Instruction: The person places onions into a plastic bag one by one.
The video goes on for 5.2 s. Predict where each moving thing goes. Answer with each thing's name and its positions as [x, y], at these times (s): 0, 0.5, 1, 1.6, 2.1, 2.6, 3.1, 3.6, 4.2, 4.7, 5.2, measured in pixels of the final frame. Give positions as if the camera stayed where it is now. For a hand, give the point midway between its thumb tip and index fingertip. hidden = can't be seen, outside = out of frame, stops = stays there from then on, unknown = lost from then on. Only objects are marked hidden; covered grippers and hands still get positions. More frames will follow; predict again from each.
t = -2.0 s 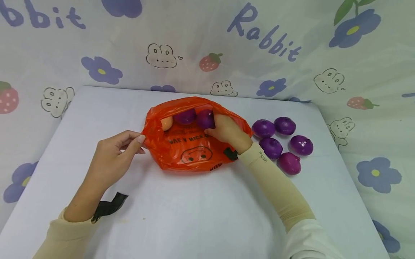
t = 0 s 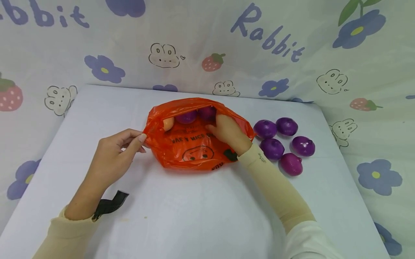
right hand: [203, 119] [205, 128] [202, 132] [201, 132] [206, 134] [226, 142] [252, 151] [280, 161] [291, 164] [288, 164] [286, 164]

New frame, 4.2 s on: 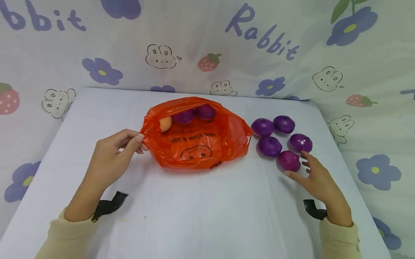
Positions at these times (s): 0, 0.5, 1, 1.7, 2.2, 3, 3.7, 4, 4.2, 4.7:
magenta onion: [289, 162] [288, 161] [288, 161] [287, 166] [282, 168] [273, 164] [242, 148] [228, 144] [220, 139] [195, 134]
right hand: [288, 162] [286, 162] [283, 162] [282, 168] [279, 168] [267, 165] [237, 149] [223, 146] [215, 141] [188, 136]

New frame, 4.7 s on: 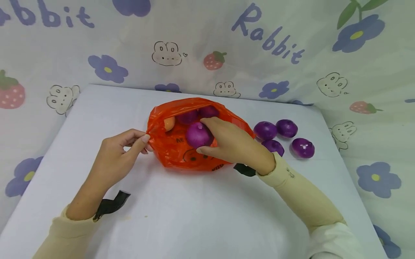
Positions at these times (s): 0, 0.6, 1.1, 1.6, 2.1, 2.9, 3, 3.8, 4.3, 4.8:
magenta onion: [200, 135] [177, 140] [173, 135] stops
right hand: [192, 137] [167, 143] [158, 137] [159, 137] [166, 138] [195, 145] [203, 147] [248, 149] [266, 149] [270, 151]

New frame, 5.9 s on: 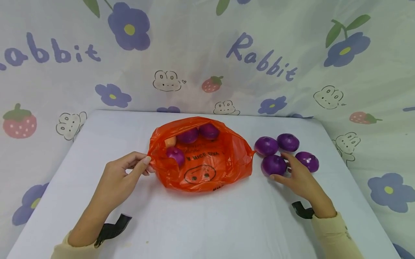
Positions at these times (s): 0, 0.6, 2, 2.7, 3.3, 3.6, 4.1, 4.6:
purple onion: [274, 165] [274, 166] [274, 168] [271, 169] [262, 168] [251, 166] [227, 159] [212, 155]
right hand: [270, 166] [271, 167] [269, 171] [266, 172] [257, 169] [247, 167] [223, 161] [206, 158]

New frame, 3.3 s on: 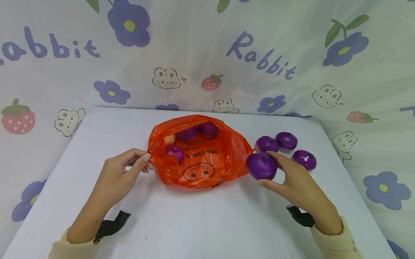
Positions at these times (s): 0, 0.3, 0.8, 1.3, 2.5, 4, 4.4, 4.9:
purple onion: [261, 166] [250, 163] [227, 157] [212, 153] [194, 148] stops
right hand: [256, 167] [246, 165] [223, 159] [206, 155] [187, 148] [199, 154] [206, 155] [230, 154]

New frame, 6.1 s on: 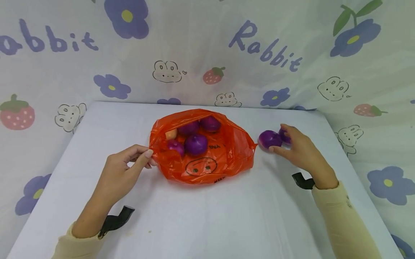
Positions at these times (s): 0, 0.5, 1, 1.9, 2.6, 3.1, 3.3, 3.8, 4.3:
purple onion: [270, 140] [270, 141] [267, 140] [268, 142] [271, 147] [271, 150] [270, 149] [251, 153] [227, 150]
right hand: [271, 138] [268, 141] [262, 141] [262, 143] [265, 148] [265, 152] [263, 153] [244, 155] [218, 154]

